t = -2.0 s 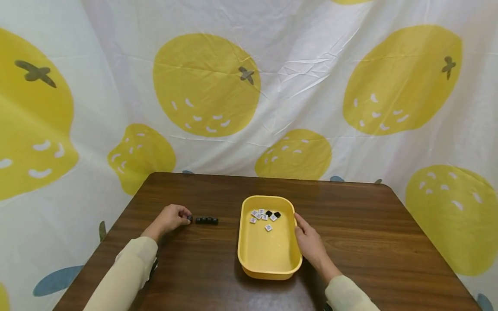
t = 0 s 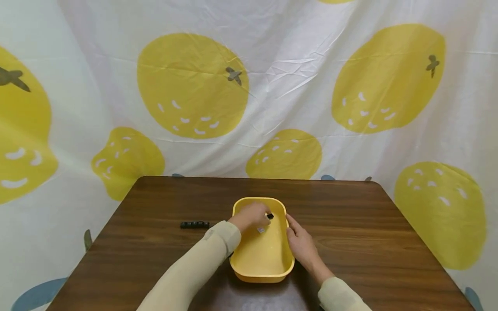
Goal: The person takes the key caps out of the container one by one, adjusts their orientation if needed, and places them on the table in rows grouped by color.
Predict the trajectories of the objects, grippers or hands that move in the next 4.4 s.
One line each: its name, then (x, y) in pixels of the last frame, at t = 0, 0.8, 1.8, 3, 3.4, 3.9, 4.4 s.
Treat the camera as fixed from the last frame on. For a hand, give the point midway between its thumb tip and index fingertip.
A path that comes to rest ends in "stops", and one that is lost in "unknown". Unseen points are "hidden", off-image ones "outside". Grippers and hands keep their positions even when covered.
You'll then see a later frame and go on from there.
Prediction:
black keycap: (270, 216) (272, 222) (263, 212) (243, 207) (223, 202) (177, 210) (174, 223)
left hand: (272, 215) (274, 220) (265, 211) (248, 206) (228, 200) (186, 207) (180, 220)

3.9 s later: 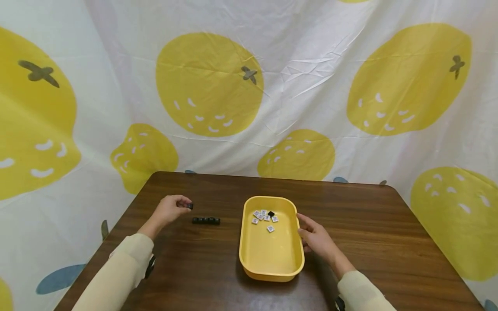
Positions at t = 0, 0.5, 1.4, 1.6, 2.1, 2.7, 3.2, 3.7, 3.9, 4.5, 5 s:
black keycap: (190, 206) (186, 218) stops
left hand: (198, 203) (192, 216) (197, 212) (204, 203) (257, 194) (277, 206) (271, 214) (273, 215) (273, 218) (275, 212) (274, 209)

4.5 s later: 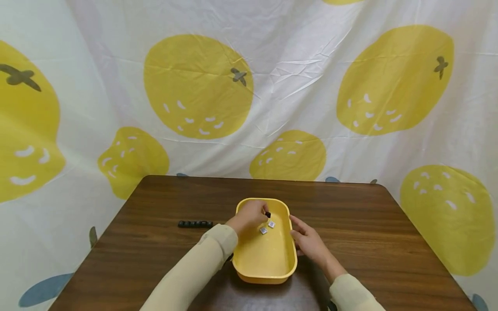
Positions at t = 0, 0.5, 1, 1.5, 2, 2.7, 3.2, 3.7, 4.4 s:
black keycap: (268, 214) (266, 212) (261, 208) (251, 205) (218, 200) (171, 220) (175, 222) stops
left hand: (268, 214) (267, 210) (266, 206) (256, 204) (225, 198) (179, 217) (183, 219) (185, 214) (235, 202)

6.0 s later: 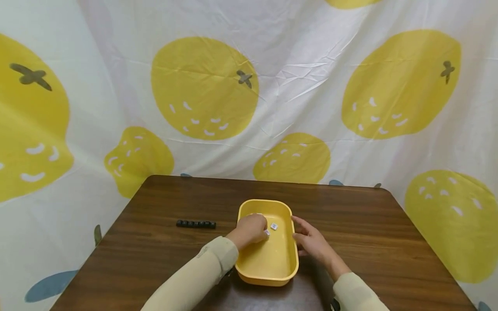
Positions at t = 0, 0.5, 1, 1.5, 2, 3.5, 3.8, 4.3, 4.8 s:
white keycap: (267, 232) (268, 230) (269, 225) (263, 218) (255, 213) (210, 243) stops
left hand: (265, 231) (269, 228) (270, 223) (270, 219) (259, 210) (215, 239) (215, 240) (222, 223) (261, 211)

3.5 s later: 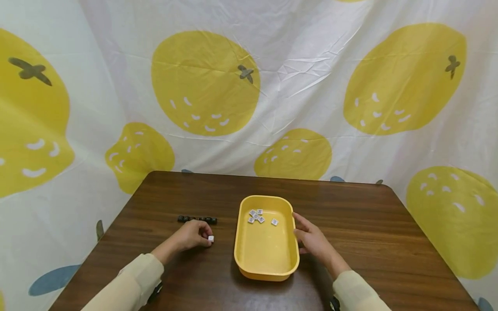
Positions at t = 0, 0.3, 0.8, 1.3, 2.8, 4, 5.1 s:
white keycap: (275, 222) (275, 222) (275, 222) (275, 222) (277, 231) (272, 221) (238, 206)
left hand: (216, 235) (216, 235) (223, 219) (262, 207) (279, 227) (274, 218) (242, 205)

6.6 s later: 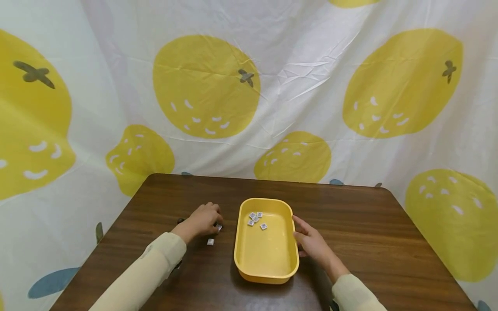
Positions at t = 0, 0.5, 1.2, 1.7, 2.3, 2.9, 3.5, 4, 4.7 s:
white keycap: (219, 227) (217, 218) (202, 238) (202, 241) (204, 241) (204, 241) (204, 241) (204, 241) hidden
white keycap: (263, 226) (263, 226) (263, 226) (263, 226) (263, 226) (263, 226) (263, 226) (265, 228) (270, 219)
left hand: (225, 224) (226, 214) (209, 232) (209, 236) (213, 235) (219, 222) (266, 213) (263, 222) (271, 217)

